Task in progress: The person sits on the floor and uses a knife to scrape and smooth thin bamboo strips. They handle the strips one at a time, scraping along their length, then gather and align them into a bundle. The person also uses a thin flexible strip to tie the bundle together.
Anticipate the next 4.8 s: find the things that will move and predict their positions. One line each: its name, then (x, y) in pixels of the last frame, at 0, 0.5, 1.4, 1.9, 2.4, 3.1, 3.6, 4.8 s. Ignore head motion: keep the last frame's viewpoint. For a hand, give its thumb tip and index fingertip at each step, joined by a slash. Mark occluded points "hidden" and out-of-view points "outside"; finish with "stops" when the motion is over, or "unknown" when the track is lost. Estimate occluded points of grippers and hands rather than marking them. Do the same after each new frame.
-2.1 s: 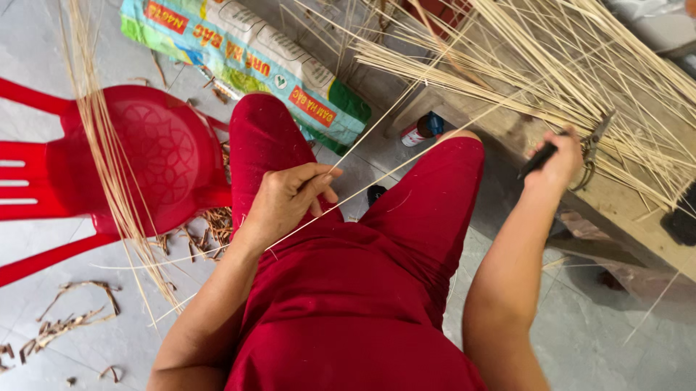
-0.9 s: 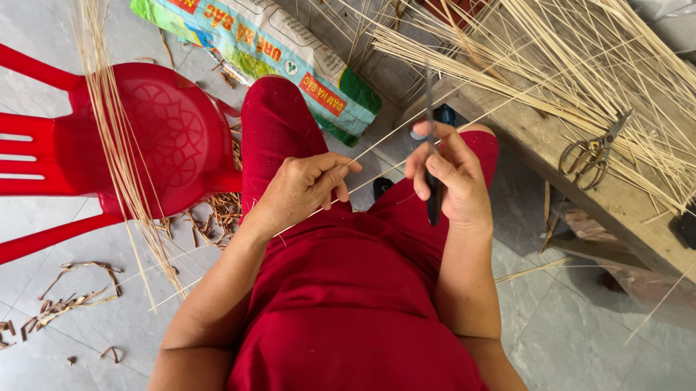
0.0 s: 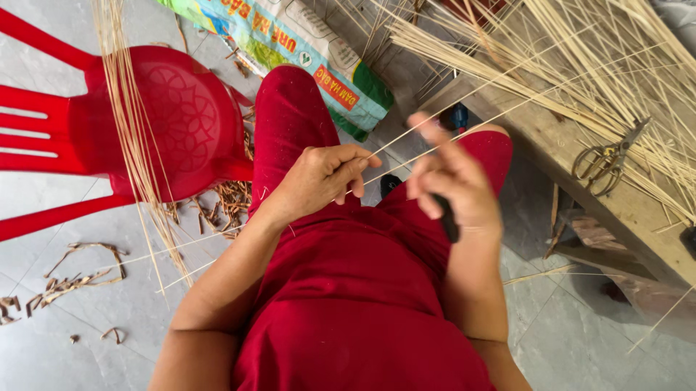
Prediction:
black-handled knife: (433, 182) (412, 165) (416, 178) (445, 168) (411, 167) (458, 149) (461, 143) (422, 167)
thin bamboo strip: (378, 151) (378, 148) (379, 145) (386, 140) (399, 131) (406, 130) (410, 129) (427, 127)
left hand: (364, 160)/(376, 163) (364, 158)/(371, 163) (363, 157)/(371, 159) (367, 154)/(376, 157) (370, 152)/(380, 160) (365, 151)/(372, 154) (372, 147)/(381, 152) (389, 150)/(398, 159)
right hand: (430, 177)/(425, 119) (415, 173)/(401, 130) (415, 172)/(401, 128) (440, 159)/(428, 114) (411, 172)/(400, 129) (449, 152)/(444, 105) (458, 146)/(450, 102) (421, 176)/(412, 128)

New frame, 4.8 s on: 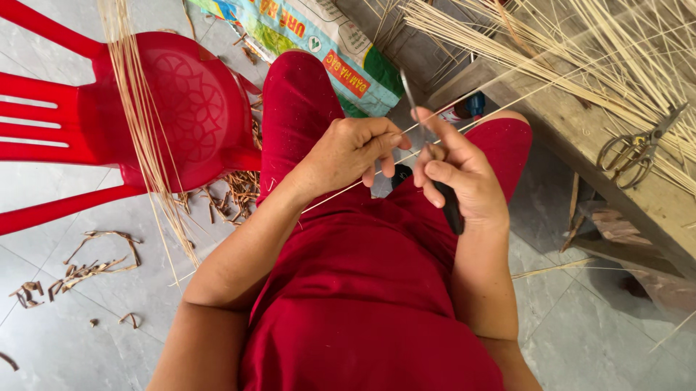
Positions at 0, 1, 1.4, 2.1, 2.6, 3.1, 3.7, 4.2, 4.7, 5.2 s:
black-handled knife: (431, 155) (436, 151) (423, 151) (452, 136) (459, 142) (422, 146) (467, 133) (462, 132) (455, 132) (468, 130)
thin bamboo strip: (437, 113) (443, 111) (445, 110) (449, 97) (449, 104) (452, 101) (448, 100) (458, 97) (465, 92) (475, 91)
left hand: (396, 138)/(406, 147) (396, 131)/(405, 136) (403, 129)/(407, 135) (387, 125)/(394, 131) (391, 129)/(398, 136) (385, 130)/(393, 133) (382, 130)/(389, 127) (373, 133)/(376, 134) (373, 130)/(379, 136) (376, 136)/(379, 147)
right hand: (430, 165)/(421, 114) (435, 153)/(426, 110) (426, 155)/(418, 115) (451, 132)/(447, 92) (459, 131)/(452, 93) (426, 144)/(416, 109) (466, 125)/(459, 86) (461, 128)/(454, 89) (451, 128)/(439, 93) (465, 121)/(455, 86)

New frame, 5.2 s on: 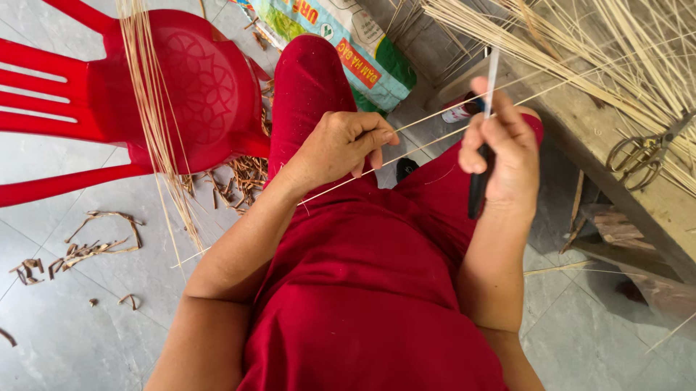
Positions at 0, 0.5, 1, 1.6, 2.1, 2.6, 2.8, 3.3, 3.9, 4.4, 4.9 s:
black-handled knife: (484, 130) (498, 126) (493, 127) (438, 139) (436, 143) (463, 133) (501, 130) (441, 143) (445, 135) (439, 141) (440, 142)
thin bamboo strip: (495, 90) (505, 89) (504, 89) (511, 80) (513, 74) (493, 90) (472, 104) (403, 101) (140, 205) (157, 232) (166, 247)
left hand: (390, 131)/(393, 142) (391, 130)/(395, 142) (382, 129)/(388, 135) (397, 123)/(403, 128) (397, 122)/(405, 132) (358, 137)/(361, 148) (313, 135)/(312, 141) (358, 132)/(370, 130) (118, 207)/(129, 201) (149, 240)/(157, 238) (163, 252)/(168, 253)
right hand: (483, 120)/(474, 85) (499, 122)/(489, 83) (493, 121)/(486, 82) (438, 139)/(429, 104) (435, 139)/(428, 100) (466, 125)/(459, 91) (507, 119)/(505, 86) (436, 128)/(436, 87) (451, 120)/(442, 92) (442, 125)/(434, 98) (442, 126)/(432, 101)

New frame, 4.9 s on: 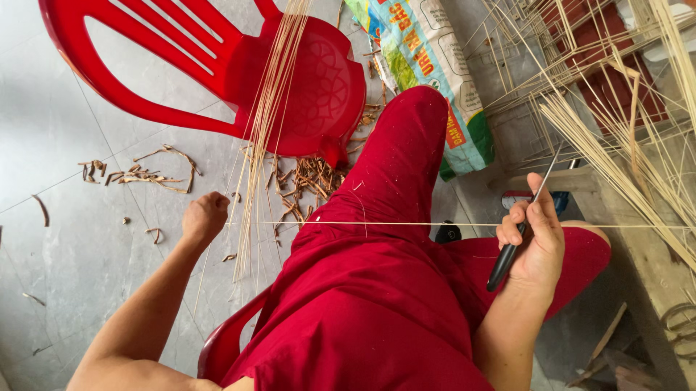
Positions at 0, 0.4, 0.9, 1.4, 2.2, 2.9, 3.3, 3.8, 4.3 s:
black-handled knife: (526, 217) (527, 215) (536, 216) (559, 245) (626, 284) (658, 380) (561, 267) (546, 253) (535, 239)
thin bamboo strip: (473, 225) (473, 225) (473, 225) (480, 218) (479, 226) (466, 177) (592, 223) (580, 217) (563, 210)
left hand: (223, 198)/(225, 201) (225, 198)/(224, 200) (279, 150)/(275, 140) (430, 231)/(439, 224) (451, 231)/(466, 224) (419, 187)/(428, 189) (499, 219)/(505, 220) (412, 154)/(413, 145) (318, 79)/(322, 45)
right hand: (536, 205)/(535, 180) (537, 204)/(535, 180) (542, 209)/(542, 183) (572, 233)/(569, 213) (646, 276)/(651, 252) outside (573, 253)/(580, 220) (561, 241)/(563, 213) (544, 229)/(542, 204)

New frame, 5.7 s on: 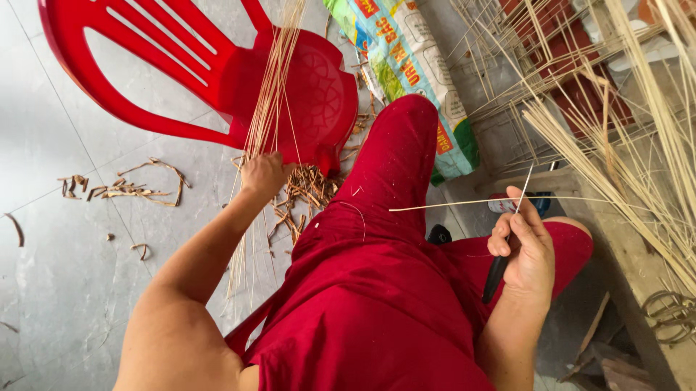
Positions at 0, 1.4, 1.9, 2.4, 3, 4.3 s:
black-handled knife: (510, 230) (511, 228) (556, 234) (523, 231) (507, 227) (513, 219)
thin bamboo strip: (538, 198) (548, 193) (604, 200) (595, 197) (566, 190) (579, 182)
small bundle of bamboo strips: (269, 98) (273, 97) (277, 95) (277, 95) (273, 92) (275, 79)
left hand: (298, 164)/(276, 166) (298, 169)/(290, 170) (451, 212)/(465, 208) (447, 186)/(452, 175) (306, 121)/(296, 106) (322, 121)/(320, 115)
right hand: (518, 217)/(514, 193) (519, 213)/(514, 187) (566, 218)/(570, 188) (526, 218)/(526, 192) (511, 215)/(508, 189) (518, 205)/(513, 178)

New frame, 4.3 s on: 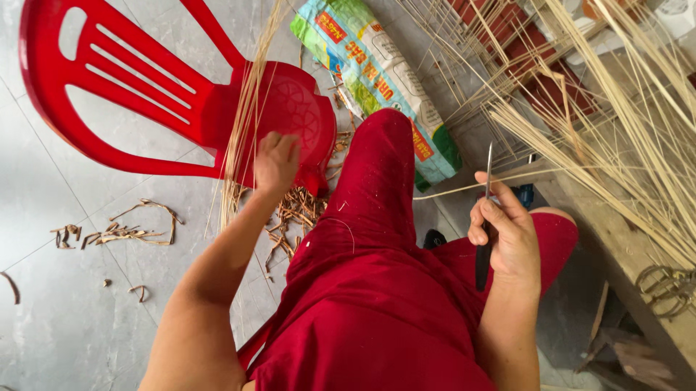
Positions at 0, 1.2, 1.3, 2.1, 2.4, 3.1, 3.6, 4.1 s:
black-handled knife: (485, 215) (517, 206) (510, 206) (492, 208) (532, 211) (526, 212) (494, 207) (509, 213)
thin bamboo strip: (538, 173) (511, 182) (506, 181) (497, 181) (498, 183) (496, 187) (469, 189) (442, 195)
left hand: (301, 145)/(299, 140) (418, 190)/(427, 187) (418, 190)/(427, 184) (423, 188)/(431, 182) (411, 184)/(417, 183) (416, 193)/(424, 196) (438, 194)/(446, 195) (423, 200)/(432, 196)
right hand: (487, 201)/(480, 177) (513, 199)/(515, 174) (506, 199)/(508, 174) (487, 202)/(492, 179) (528, 201)/(534, 182) (521, 203)/(525, 182) (492, 202)/(494, 182) (504, 203)/(507, 184)

